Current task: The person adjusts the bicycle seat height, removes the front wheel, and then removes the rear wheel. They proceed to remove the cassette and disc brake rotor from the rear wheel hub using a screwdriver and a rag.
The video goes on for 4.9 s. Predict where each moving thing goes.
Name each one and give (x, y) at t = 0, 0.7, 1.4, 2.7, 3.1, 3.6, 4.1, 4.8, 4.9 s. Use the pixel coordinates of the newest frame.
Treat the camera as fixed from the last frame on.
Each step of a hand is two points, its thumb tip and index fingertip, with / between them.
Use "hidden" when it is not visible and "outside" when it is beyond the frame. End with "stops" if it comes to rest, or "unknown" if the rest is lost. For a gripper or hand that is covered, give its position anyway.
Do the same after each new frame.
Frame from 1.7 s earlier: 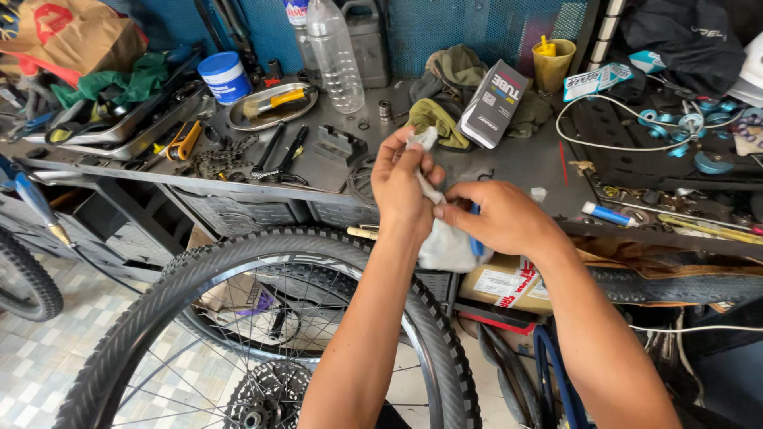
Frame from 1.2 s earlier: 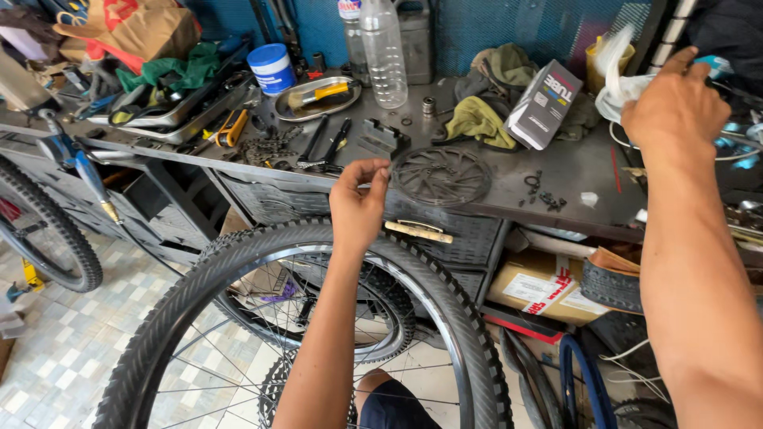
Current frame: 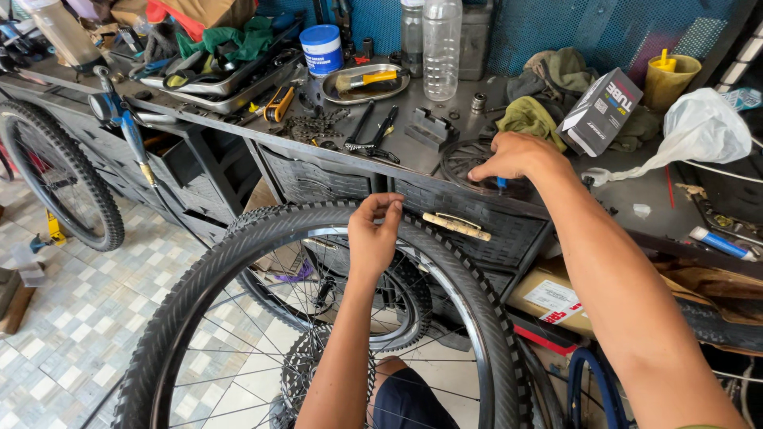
blue T-handle wrench: (502, 182) (500, 190) (515, 198) (558, 165) (590, 197) (451, 257) (359, 278) hidden hidden
silver disc brake rotor: (479, 167) (474, 177) (471, 176) (493, 151) (469, 179) (296, 307) (249, 313) (250, 360) (265, 354)
left hand: (398, 204)/(401, 199) (410, 207)/(412, 203) (411, 212)/(412, 207) (462, 218)/(464, 203) (458, 235)/(413, 192) (397, 298)/(321, 242) (313, 304)/(263, 263) (253, 367)/(266, 326) (254, 366)/(259, 337)
right hand: (476, 182)/(500, 149) (476, 189)/(495, 146) (482, 191)/(481, 175) (526, 148)/(520, 145) (585, 155)/(549, 163) (421, 221)/(391, 226) (310, 269)/(308, 263) (294, 372)/(285, 311) (299, 371)/(291, 313)

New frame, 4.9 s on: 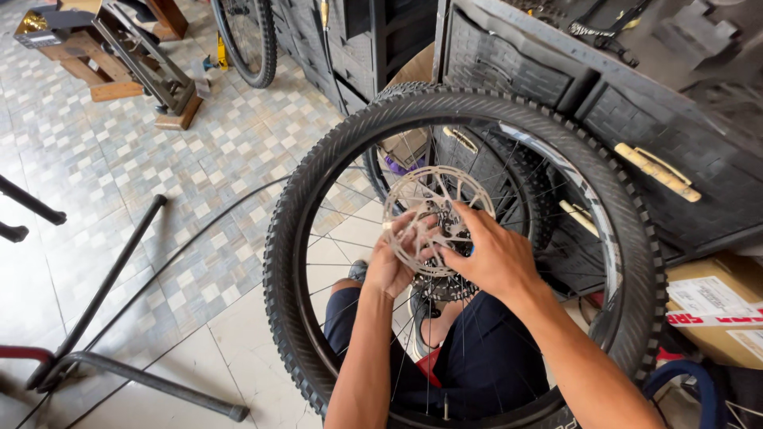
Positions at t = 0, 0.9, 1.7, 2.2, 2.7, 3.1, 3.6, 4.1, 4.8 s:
silver disc brake rotor: (439, 220) (444, 246) (447, 247) (450, 245) (456, 264) stops
left hand: (404, 230)/(409, 210) (430, 271)/(417, 236) (448, 275)/(422, 249) (457, 271)/(429, 237) (709, 287)/(733, 239) outside outside outside (690, 214)/(703, 215)
right hand: (445, 253)/(459, 200) (449, 279)/(461, 227) (467, 271)/(456, 226) (470, 270)/(469, 218) (759, 256)/outside outside outside outside outside

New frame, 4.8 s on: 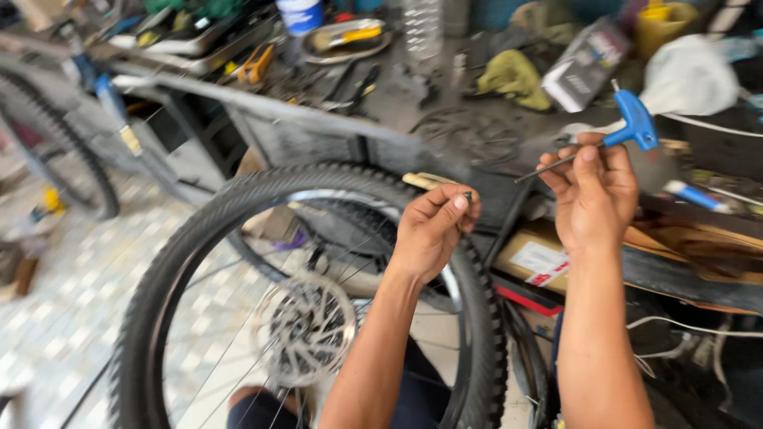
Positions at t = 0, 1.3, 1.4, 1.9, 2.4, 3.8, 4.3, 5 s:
blue T-handle wrench: (614, 136) (305, 251) (307, 249) (301, 247) (297, 248) (301, 266) (292, 255) (425, 171)
small black rotor bolt: (467, 195) (299, 288) (299, 287) (303, 278) (306, 277) hidden hidden hidden
left hand: (458, 199)/(469, 196) (297, 297)/(298, 289) (298, 296)/(299, 289) (299, 288)/(298, 280) (303, 285)/(299, 275) (308, 287)/(298, 271) (304, 280)/(303, 272) (424, 218)/(422, 206)
right hand: (584, 149)/(581, 141) (297, 271)/(291, 264) (299, 270)/(292, 264) (298, 266)/(295, 256) (297, 268)/(294, 257) (295, 285)/(306, 268) (292, 279)/(295, 268) (419, 194)/(419, 180)

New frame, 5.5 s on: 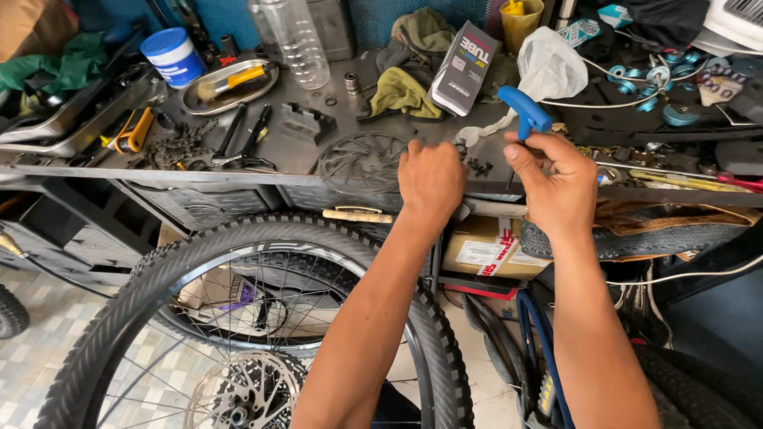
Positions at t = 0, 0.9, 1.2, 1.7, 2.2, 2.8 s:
blue T-handle wrench: (523, 122) (360, 195) (277, 243) (233, 308) (249, 320) (247, 327)
small black rotor bolt: hidden (328, 264) (265, 309) (249, 345) hidden hidden
left hand: (461, 170)/(449, 167) (330, 271)/(324, 264) (268, 316)/(261, 308) (249, 353)/(243, 346) (255, 355)/(247, 351) (256, 363)/(249, 348)
right hand: (507, 150)/(514, 140) (345, 219)/(338, 209) (268, 270)/(261, 260) (234, 327)/(231, 319) (246, 335)/(241, 327) (247, 343)/(240, 333)

